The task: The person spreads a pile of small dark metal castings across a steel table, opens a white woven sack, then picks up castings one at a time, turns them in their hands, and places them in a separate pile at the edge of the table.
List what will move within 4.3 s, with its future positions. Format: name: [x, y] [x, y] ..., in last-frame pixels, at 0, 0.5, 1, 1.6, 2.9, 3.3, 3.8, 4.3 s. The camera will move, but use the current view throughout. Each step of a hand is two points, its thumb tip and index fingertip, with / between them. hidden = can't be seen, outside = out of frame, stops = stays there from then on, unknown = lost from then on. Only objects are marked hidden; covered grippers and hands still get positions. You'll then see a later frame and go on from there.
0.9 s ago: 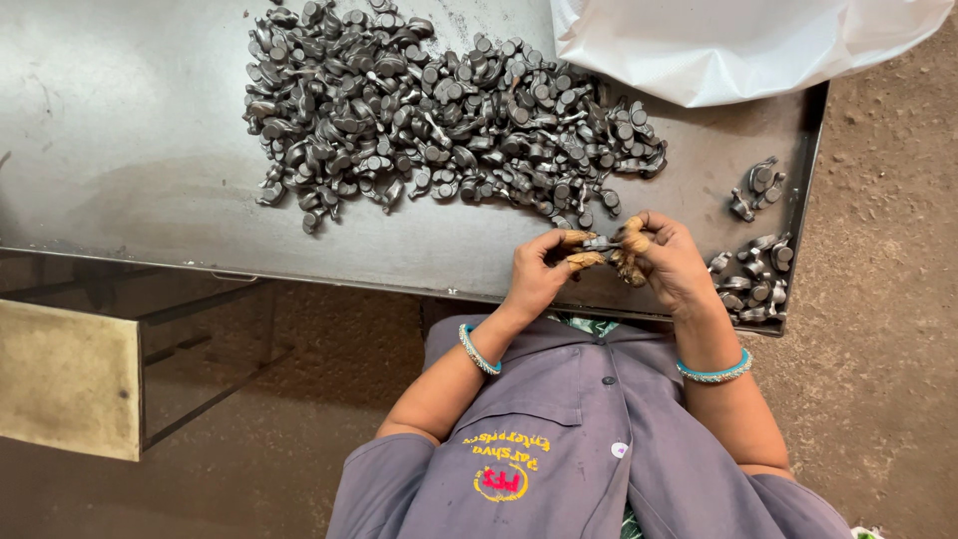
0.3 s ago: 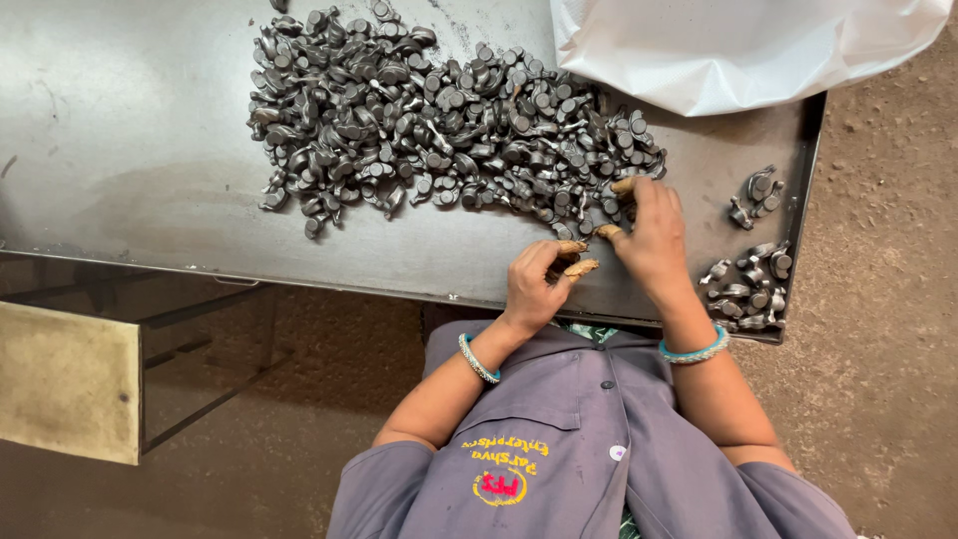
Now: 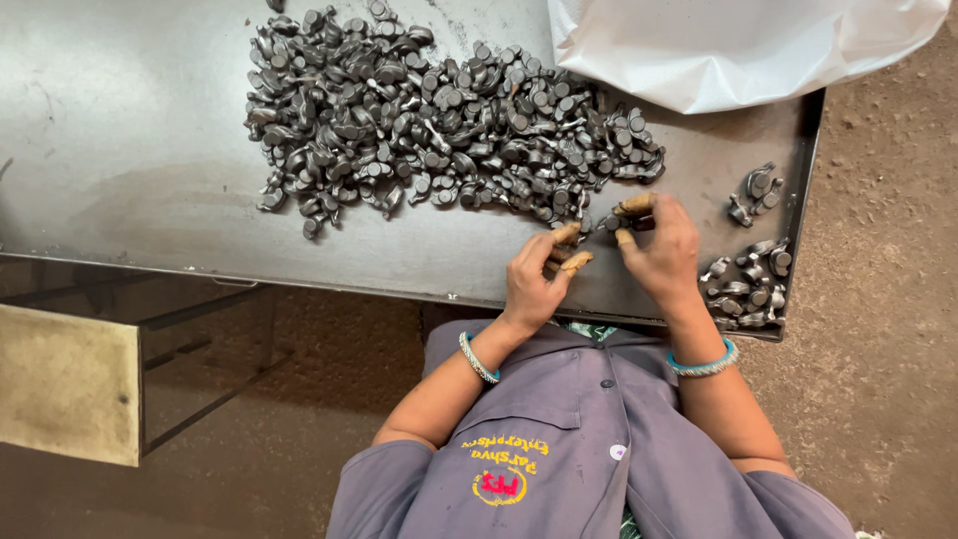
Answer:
small dark metal casting: [611, 223] [604, 240] [602, 248] [602, 247] hidden hidden hidden hidden
small dark metal casting: hidden hidden hidden hidden [585, 222] [587, 253] [633, 238] hidden
small dark metal casting: hidden hidden hidden hidden [563, 232] [560, 240] [555, 241] [610, 246]
left hand: [584, 260]/[578, 231] [582, 252]/[581, 236] [579, 256]/[582, 242] [581, 253]/[581, 241] [550, 255]/[544, 222] [556, 261]/[555, 222] [567, 258]/[560, 222] [579, 259]/[576, 223]
right hand: [621, 229]/[638, 207] [615, 253]/[638, 226] [624, 237]/[638, 227] [611, 260]/[614, 223] [591, 230]/[592, 206] [595, 278]/[591, 247] [649, 231]/[632, 224] [638, 244]/[635, 230]

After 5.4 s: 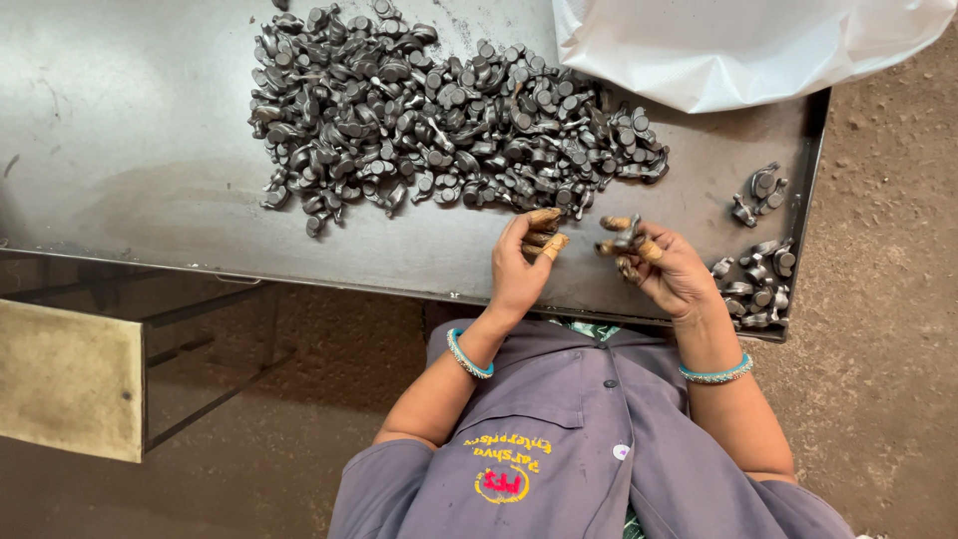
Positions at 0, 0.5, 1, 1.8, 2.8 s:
small dark metal casting: hidden [567, 195] [595, 224] [653, 175] hidden
small dark metal casting: hidden hidden hidden [575, 231] [619, 231]
left hand: [560, 238]/[553, 213] [524, 225]/[519, 171] [543, 243]/[535, 200] [559, 261]/[547, 219] [568, 257]/[559, 224]
right hand: [642, 242]/[612, 225] [563, 222]/[572, 169] [584, 235]/[598, 213] [647, 210]/[648, 174] [606, 249]/[649, 217]

